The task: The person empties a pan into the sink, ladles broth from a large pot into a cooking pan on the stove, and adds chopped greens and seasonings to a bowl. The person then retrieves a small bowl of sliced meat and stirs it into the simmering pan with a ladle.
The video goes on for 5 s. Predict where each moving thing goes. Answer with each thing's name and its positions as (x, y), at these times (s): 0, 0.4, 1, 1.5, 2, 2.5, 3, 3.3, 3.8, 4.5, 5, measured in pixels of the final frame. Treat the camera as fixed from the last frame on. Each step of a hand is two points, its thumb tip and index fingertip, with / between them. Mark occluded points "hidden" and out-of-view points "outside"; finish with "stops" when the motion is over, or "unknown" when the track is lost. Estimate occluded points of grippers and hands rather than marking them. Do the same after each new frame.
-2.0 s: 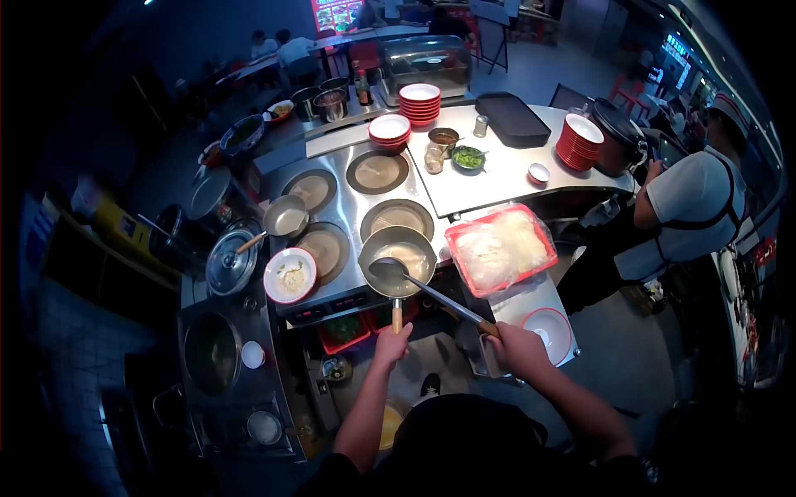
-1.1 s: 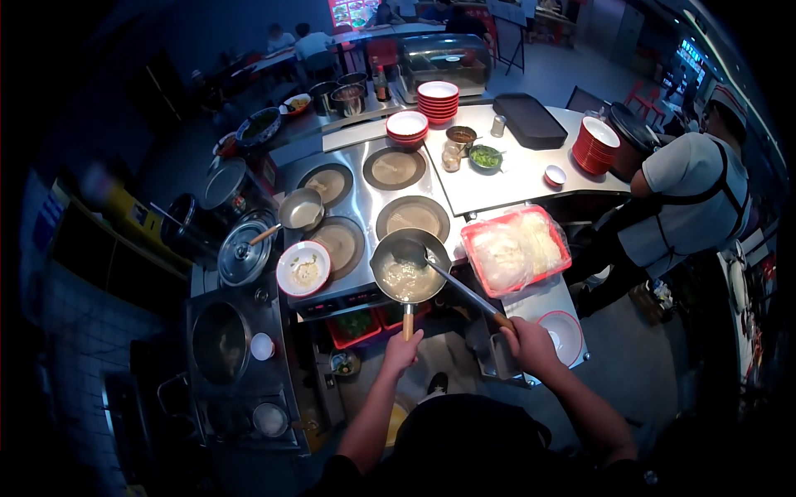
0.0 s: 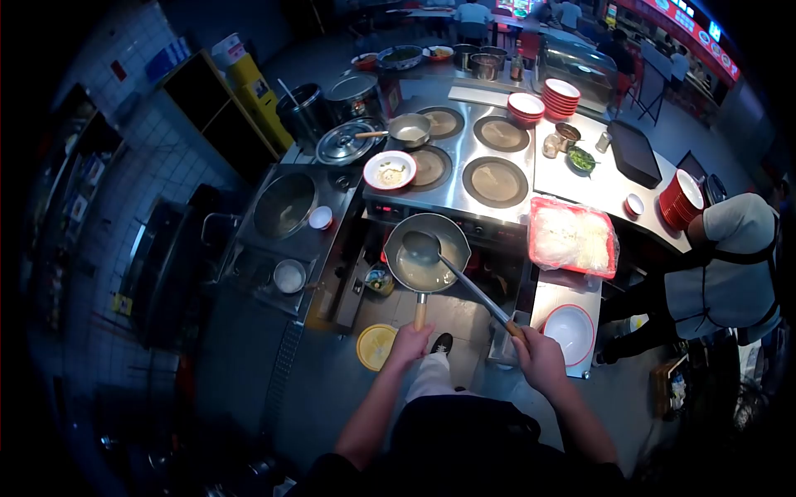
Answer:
metal saucepan with wooden handle: (427, 255) (370, 305) (262, 347) (202, 353) (170, 330) (146, 285) (145, 256) (151, 248) (151, 240) (145, 241) (139, 244)
long metal ladle with wooden grip: (465, 281) (414, 328) (278, 369) (208, 359) (166, 320) (145, 279) (142, 250) (149, 242) (159, 230) (151, 235) (145, 232)
left hand: (433, 324)/(427, 335) (395, 370)/(392, 387) (296, 395)/(300, 408) (229, 387)/(233, 397) (188, 351)/(190, 360) (157, 300)/(160, 308) (150, 269)/(153, 276) (153, 263)/(155, 269) (149, 259)/(147, 262) (142, 266)/(141, 266) (141, 267)/(141, 269)
right hand: (517, 341)/(522, 337) (481, 376)/(488, 365) (332, 397)/(342, 391) (235, 376)/(247, 375) (180, 320)/(188, 320) (155, 279)/(161, 278) (148, 253)/(153, 254) (155, 244)/(160, 247) (164, 234)/(168, 234) (156, 243)/(160, 242) (150, 245)/(155, 245)

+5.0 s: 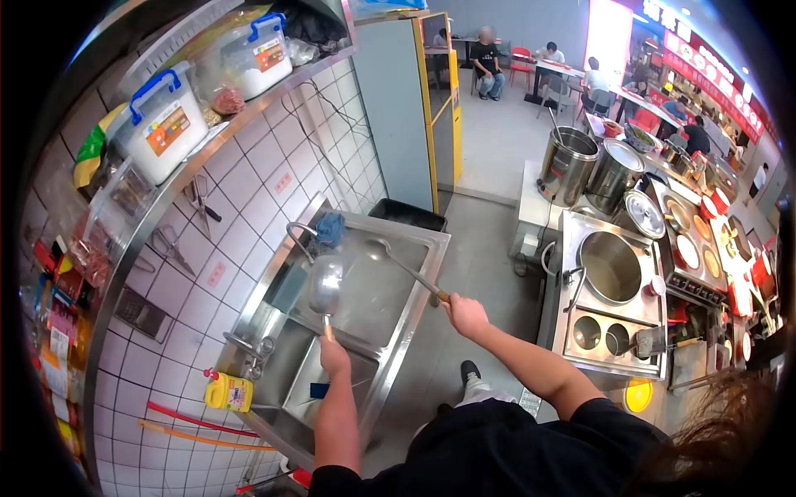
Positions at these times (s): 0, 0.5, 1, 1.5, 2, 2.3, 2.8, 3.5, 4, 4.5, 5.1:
metal saucepan with wooden handle: (326, 285) (352, 282) (466, 259) (528, 228) (531, 237) (533, 238) (546, 232) (573, 229) (587, 241) (592, 251) (601, 245)
long metal ladle with wooden grip: (409, 271) (455, 288) (598, 271) (621, 267) (606, 271) (600, 272) (598, 263) (606, 259) (617, 262) (634, 257) (624, 258)
left hand: (334, 336)/(329, 339) (368, 325)/(367, 334) (464, 311)/(461, 320) (521, 269)/(518, 276) (523, 273)/(518, 278) (522, 269)/(515, 272) (534, 260)/(528, 263) (557, 255)/(550, 256) (567, 263)/(560, 264) (572, 271)/(566, 271) (580, 264)/(575, 264)
right hand: (445, 304)/(455, 304) (488, 322)/(487, 334) (619, 323)/(609, 332) (628, 284)/(625, 298) (609, 280)/(605, 288) (603, 277)/(599, 282) (601, 275)/(598, 279) (611, 273)/(604, 279) (625, 282)/(618, 288) (644, 280)/(635, 289) (634, 285)/(629, 295)

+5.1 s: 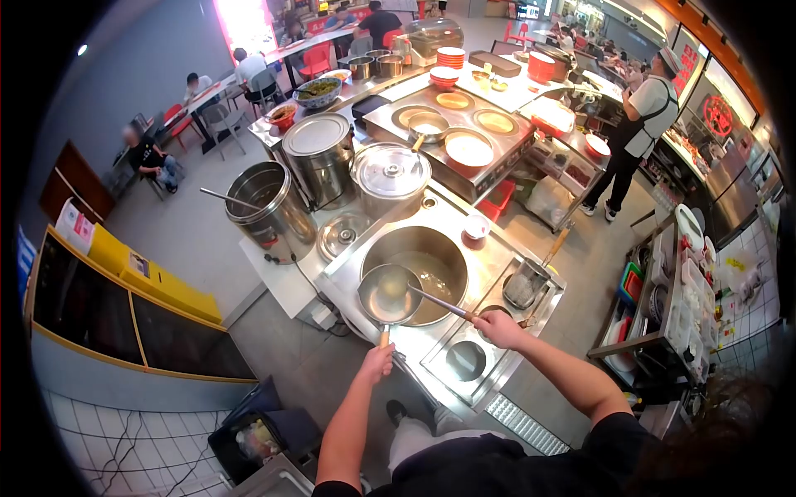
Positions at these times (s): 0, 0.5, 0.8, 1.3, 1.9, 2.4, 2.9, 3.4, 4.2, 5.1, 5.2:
metal saucepan with wooden handle: (389, 296) (386, 296) (382, 295) (343, 322) (311, 354) (330, 346) (349, 326) (377, 302) (399, 296) (386, 293) (379, 297)
long metal ladle with wooden grip: (433, 299) (433, 286) (428, 274) (438, 289) (411, 289) (404, 293) (410, 283) (438, 278) (443, 313) (451, 284) (449, 285)
left hand: (394, 345)/(389, 352) (390, 346)/(386, 352) (388, 346)/(383, 352) (360, 379)/(354, 389) (340, 413)/(338, 423) (351, 405)/(348, 415) (363, 384)/(357, 393) (382, 352)/(375, 358) (396, 348)/(390, 352) (386, 347)/(379, 352) (382, 351)/(375, 358)
right hand: (474, 321)/(479, 329) (489, 322)/(497, 318) (488, 314)/(489, 320) (456, 301)/(457, 314) (416, 296)/(424, 301) (411, 300)/(413, 311) (432, 295)/(431, 308) (474, 300)/(471, 315) (476, 354)/(487, 355) (485, 334)/(487, 336) (477, 322)/(480, 331)

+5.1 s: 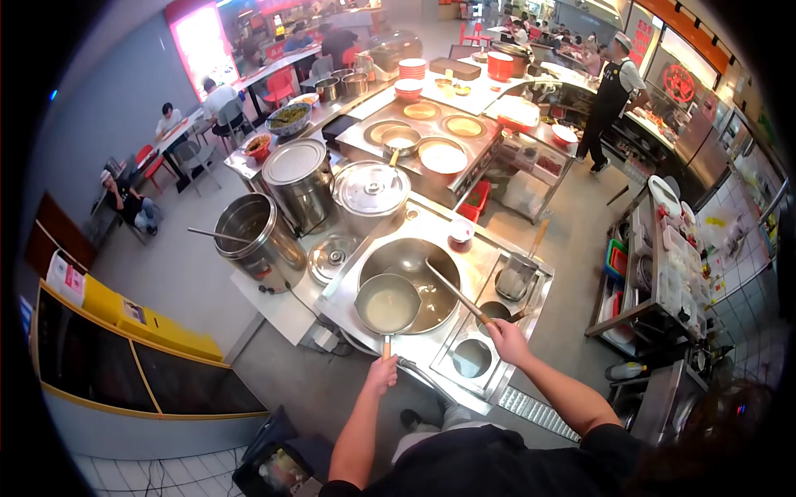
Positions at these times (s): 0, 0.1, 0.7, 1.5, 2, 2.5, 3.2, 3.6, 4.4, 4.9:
metal saucepan with wooden handle: (388, 306) (382, 310) (344, 338) (366, 318) (399, 295) (427, 295) (556, 326) (602, 312) (595, 215) (570, 181)
long metal ladle with wooden grip: (449, 287) (447, 288) (418, 296) (427, 286) (450, 289) (473, 324) (636, 357) (651, 330) (646, 220) (617, 178)
left hand: (396, 356)/(391, 362) (393, 361)/(387, 368) (368, 387)/(365, 396) (382, 366)/(377, 374) (401, 348)/(396, 355) (427, 358)/(418, 365) (572, 387)/(565, 397) (612, 360)/(606, 367) (616, 247)/(612, 252) (600, 205)/(599, 210)
right hand: (489, 327)/(490, 329) (478, 318)/(482, 327) (418, 300)/(425, 309) (453, 301)/(454, 315) (495, 322)/(493, 335) (522, 372)/(529, 368) (651, 401)/(645, 400) (665, 373)/(659, 377) (665, 252)/(660, 258) (636, 194)/(635, 201)

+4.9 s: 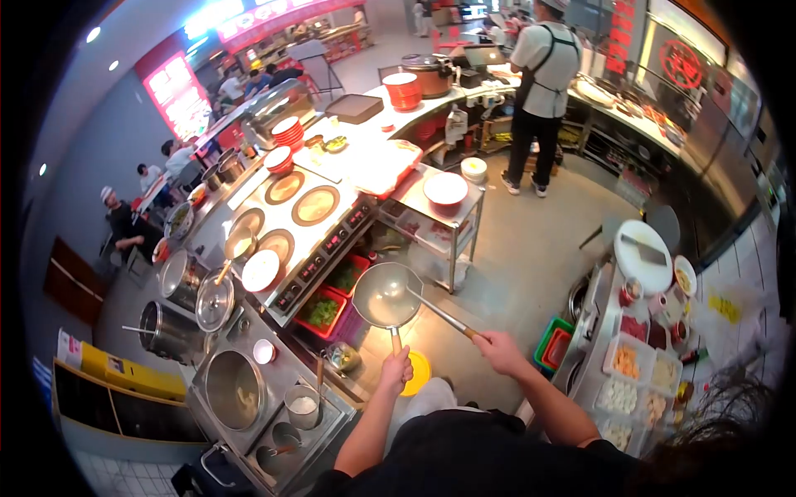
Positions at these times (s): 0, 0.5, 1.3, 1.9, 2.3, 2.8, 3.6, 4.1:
metal saucepan with wooden handle: (387, 296) (359, 249) (317, 206) stops
long metal ladle with wooden grip: (434, 308) (390, 238) (331, 192) (321, 189) (323, 189) (326, 182) stops
left hand: (407, 348)/(402, 356) (381, 282)/(379, 291) (335, 221)/(334, 228) (327, 218)/(331, 224) (335, 246)/(347, 247) (351, 239)/(355, 243) (345, 236)/(349, 243) (351, 243)/(349, 248)
right hand: (476, 339)/(480, 346) (422, 248)/(431, 257) (357, 192)/(363, 202) (345, 188)/(348, 198) (348, 189)/(355, 194) (353, 183)/(356, 181) stops

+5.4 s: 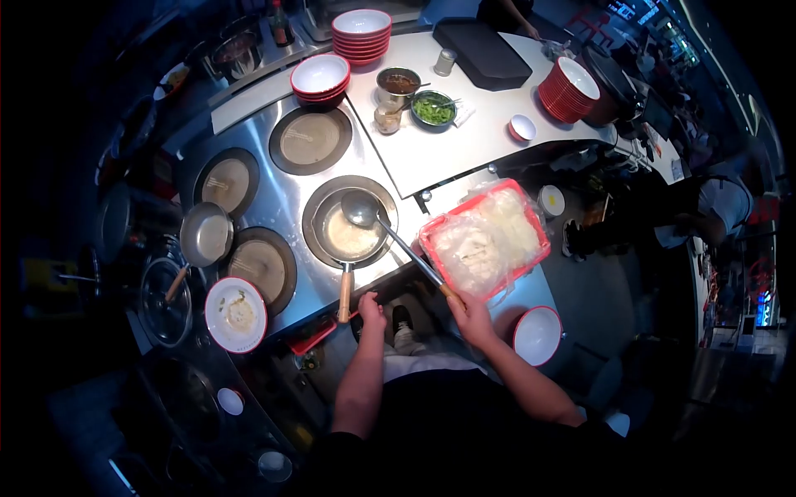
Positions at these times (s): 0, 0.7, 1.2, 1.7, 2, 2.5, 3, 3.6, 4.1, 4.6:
long metal ladle with wooden grip: (403, 245) (409, 241) (395, 244) (331, 269) (196, 349) (181, 439) (209, 401) (199, 389) (201, 381) (195, 385)
left hand: (373, 292)/(371, 295) (380, 291)/(383, 299) (376, 346)/(371, 348) (401, 345)/(405, 335) (267, 375)/(281, 364) (198, 443)/(205, 446) (210, 400)/(213, 403) (201, 389)/(204, 391) stops
right hand: (452, 300)/(451, 293) (458, 299)/(457, 291) (453, 296)/(453, 288) (417, 318)/(413, 332) (273, 388)/(286, 403) (217, 431)/(229, 429) (243, 403)/(252, 405) (243, 402)/(254, 406) (245, 405)/(257, 409) (251, 406)/(263, 407)

